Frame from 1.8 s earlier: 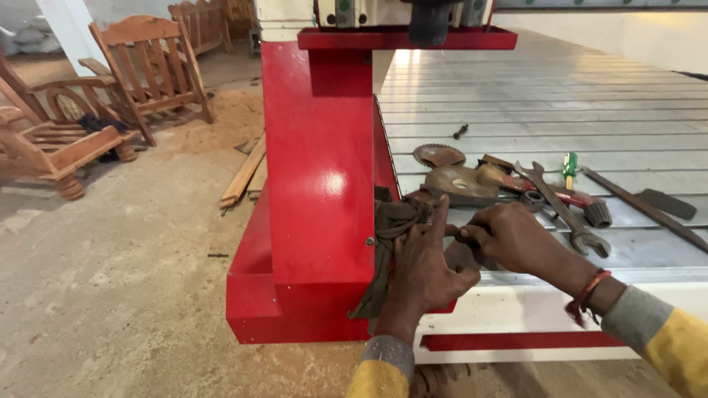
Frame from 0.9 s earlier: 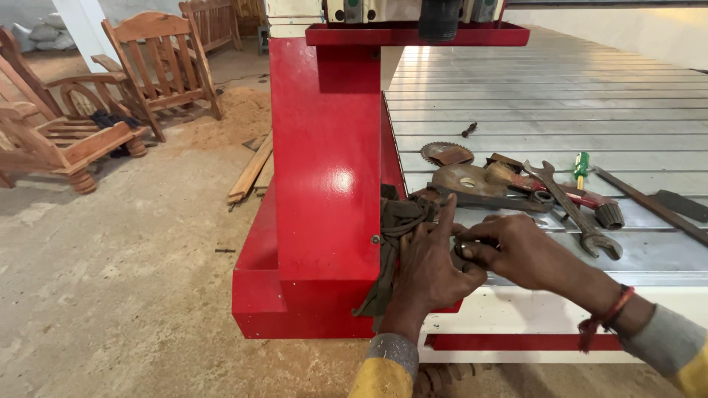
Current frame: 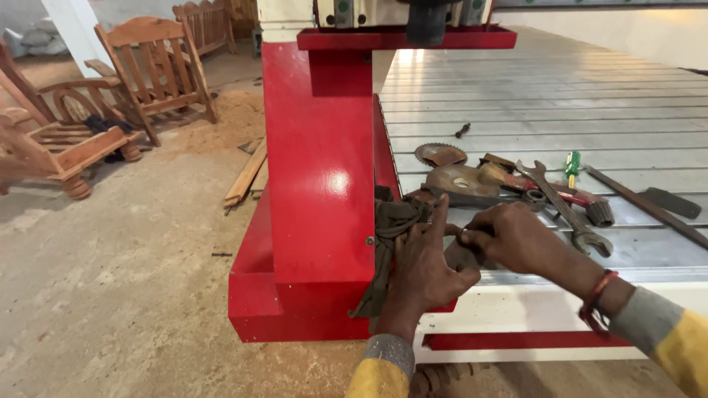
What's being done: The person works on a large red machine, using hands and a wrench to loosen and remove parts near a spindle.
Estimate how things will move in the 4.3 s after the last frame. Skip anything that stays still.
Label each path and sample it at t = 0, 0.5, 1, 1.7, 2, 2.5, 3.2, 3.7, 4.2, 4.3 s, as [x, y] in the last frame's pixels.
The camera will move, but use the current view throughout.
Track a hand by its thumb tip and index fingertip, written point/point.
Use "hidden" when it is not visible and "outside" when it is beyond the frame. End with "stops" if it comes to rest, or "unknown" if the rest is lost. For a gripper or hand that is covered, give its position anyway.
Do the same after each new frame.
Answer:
small steel collet: [464, 235] [456, 250] [457, 250] [460, 237] [467, 237] [460, 247] [469, 239] [466, 236] [462, 241] [468, 240]
right hand: [467, 236]/[472, 236] [464, 247]/[466, 243] [461, 244]/[467, 245] [465, 231]/[475, 241] [466, 228]/[467, 230] [466, 251]/[459, 238] [467, 241]/[467, 238] [471, 232]/[475, 236] stops

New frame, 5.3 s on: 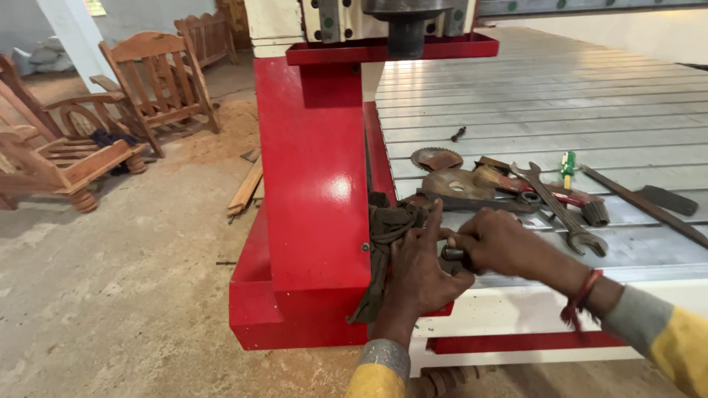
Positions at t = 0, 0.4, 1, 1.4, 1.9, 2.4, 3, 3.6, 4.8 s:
small steel collet: [452, 254] [497, 236] [496, 230] [483, 241] [474, 251] [476, 256] [475, 251] [484, 245] [475, 264]
left hand: [466, 279]/[436, 200] [470, 279]/[438, 198] [468, 282]/[443, 201] [466, 278]/[468, 233] [467, 284]/[466, 240] [471, 291]/[466, 242] [470, 290]/[470, 238] [471, 290]/[462, 238] [459, 257]/[466, 238]
right hand: [452, 240]/[479, 258] [514, 226]/[486, 228] [513, 221]/[484, 218] [484, 253]/[478, 230] [479, 267]/[461, 235] [479, 268]/[465, 241] [480, 264]/[461, 236] [487, 258]/[477, 234] [479, 278]/[467, 251]

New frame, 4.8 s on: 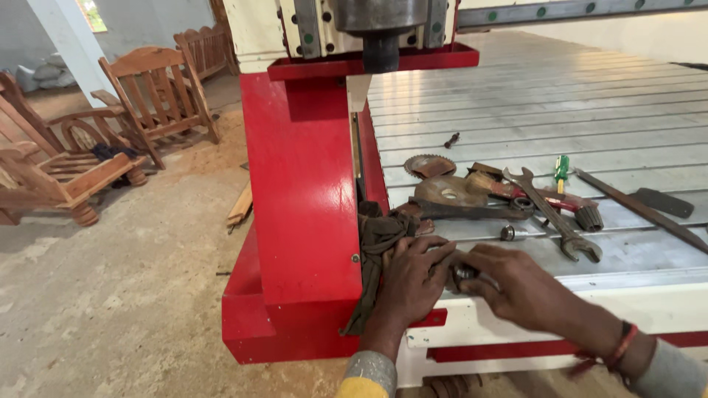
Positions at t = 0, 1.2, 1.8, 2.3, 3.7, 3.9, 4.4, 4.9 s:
small steel collet: [462, 273] [450, 255] [445, 253] [443, 254] [449, 242] [444, 252] [442, 256] [437, 257]
left hand: [446, 266]/[454, 247] [448, 280]/[419, 208] [448, 280]/[415, 211] [442, 281]/[400, 212] [445, 282]/[399, 216] [443, 282]/[399, 212] stops
right hand: [466, 287]/[454, 260] [452, 265]/[432, 240] [448, 263]/[431, 241] [443, 268]/[432, 245] [451, 253]/[444, 238] [448, 265]/[439, 247] [445, 270]/[432, 248] [443, 270]/[433, 248]

